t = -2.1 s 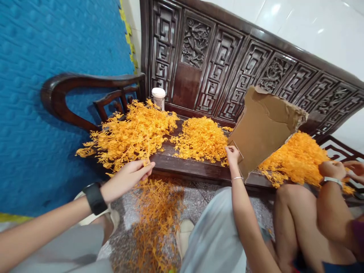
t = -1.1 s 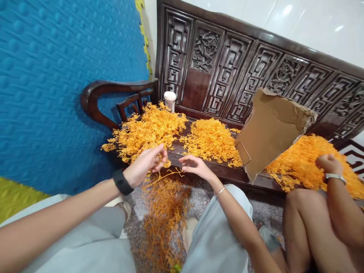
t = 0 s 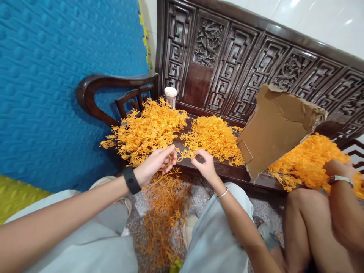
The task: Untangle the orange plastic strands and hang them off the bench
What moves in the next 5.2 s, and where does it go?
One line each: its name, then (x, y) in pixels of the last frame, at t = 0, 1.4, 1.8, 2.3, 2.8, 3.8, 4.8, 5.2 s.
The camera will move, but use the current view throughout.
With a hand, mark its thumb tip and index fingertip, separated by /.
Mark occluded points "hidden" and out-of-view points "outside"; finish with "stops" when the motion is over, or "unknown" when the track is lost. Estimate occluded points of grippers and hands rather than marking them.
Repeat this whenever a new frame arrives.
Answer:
orange plastic strand, mostly bare stems: (175, 161) (157, 167) (159, 170) (164, 170) (170, 175) (177, 159) (150, 169) (156, 169)
left hand: (177, 147)/(177, 159) (164, 145)/(164, 159) (166, 141)/(165, 156) (169, 139)/(170, 156) (171, 141)/(170, 160) (184, 143)/(182, 158) (163, 152)/(159, 167) (154, 138)/(157, 155)
right hand: (192, 159)/(192, 159) (229, 147)/(230, 147) (227, 147)/(228, 148) (201, 155)/(200, 150) (176, 173)/(176, 170) (199, 159)/(200, 162) (231, 145)/(234, 146) (205, 147)/(201, 151)

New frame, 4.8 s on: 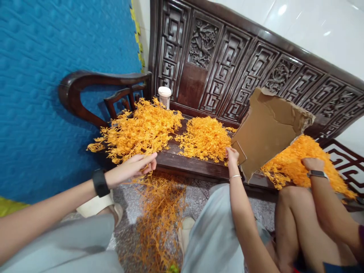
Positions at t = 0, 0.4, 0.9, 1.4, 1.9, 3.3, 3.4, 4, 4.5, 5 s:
orange plastic strand, mostly bare stems: (146, 174) (152, 174) (162, 178) (169, 170) (174, 162) (159, 173) (162, 174) (164, 171) (181, 163) (193, 168)
left hand: (159, 156)/(155, 171) (150, 141)/(153, 160) (161, 142)/(150, 164) (172, 146)/(162, 167) (178, 151)/(170, 169) (173, 150)/(167, 169) (172, 147)/(167, 167) (152, 129)/(153, 152) (190, 175)/(185, 173) (200, 180)/(200, 178)
right hand: (226, 146)/(228, 147) (201, 149)/(197, 153) (170, 164)/(161, 162) (182, 164)/(180, 158) (189, 161)/(189, 160) (231, 149)/(231, 148) (228, 149)/(230, 148) (228, 149)/(227, 146) stops

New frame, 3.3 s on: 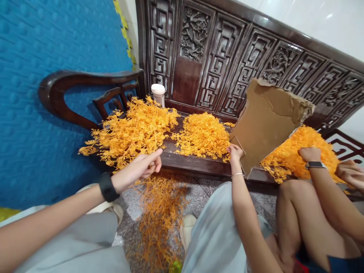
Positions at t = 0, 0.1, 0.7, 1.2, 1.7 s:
orange plastic strand, mostly bare stems: (149, 174) (152, 176) (152, 173) (173, 163) (188, 167)
left hand: (163, 150)/(158, 170) (162, 147)/(158, 168) (137, 129)/(139, 154) (183, 175)/(178, 173) (195, 179)/(195, 177)

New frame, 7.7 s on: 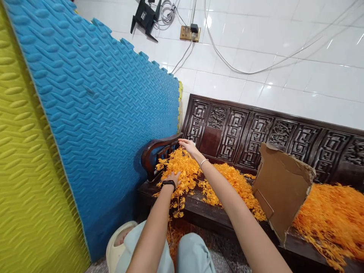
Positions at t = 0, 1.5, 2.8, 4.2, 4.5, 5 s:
leafy orange plastic strand: hidden (183, 162) (188, 133) (184, 124) (190, 126) (201, 144)
right hand: (180, 142)/(177, 139) (182, 167)/(183, 167) (193, 127)/(193, 131) (191, 115)/(190, 117) (193, 122)/(191, 123) (202, 135)/(200, 138)

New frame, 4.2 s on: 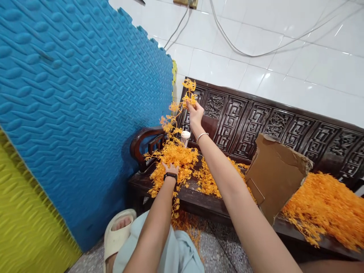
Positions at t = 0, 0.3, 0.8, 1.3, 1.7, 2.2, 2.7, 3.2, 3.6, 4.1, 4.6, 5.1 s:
leafy orange plastic strand: (179, 111) (185, 113) (198, 133) (213, 190) (218, 199) (208, 191) (214, 194) (210, 194) (209, 193) (204, 200) (201, 209) (208, 214)
left hand: (177, 173)/(179, 166) (178, 177)/(178, 167) (177, 181)/(179, 170) (201, 165)/(202, 163) (228, 170)/(229, 171) (216, 168)/(216, 174) (222, 171)/(220, 174) (222, 170)/(220, 173) (225, 172)/(221, 176) (220, 176)/(214, 179) (221, 184)/(216, 189) (218, 182)/(214, 189)
right hand: (187, 100)/(186, 102) (189, 108)/(187, 110) (200, 124)/(198, 127) (217, 164)/(215, 168) (224, 182)/(221, 183) (220, 175)/(215, 174) (224, 166)/(220, 162) (223, 171)/(223, 171) (227, 175)/(226, 175) (219, 179)/(218, 182) (219, 184)/(223, 189) (251, 159)/(252, 165)

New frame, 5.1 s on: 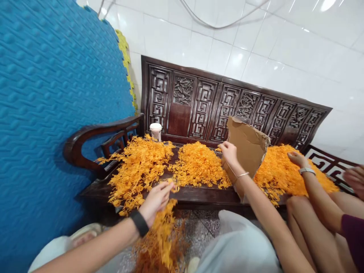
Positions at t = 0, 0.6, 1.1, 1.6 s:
leafy orange plastic strand: (165, 218) (145, 217) (132, 217) (141, 225)
left hand: (177, 180)/(176, 187) (158, 184)/(164, 187) (159, 178)/(163, 182) (162, 198)/(161, 205)
right hand: (217, 146)/(219, 152) (212, 149)/(212, 153) (204, 144)/(206, 145) (162, 200)/(165, 199)

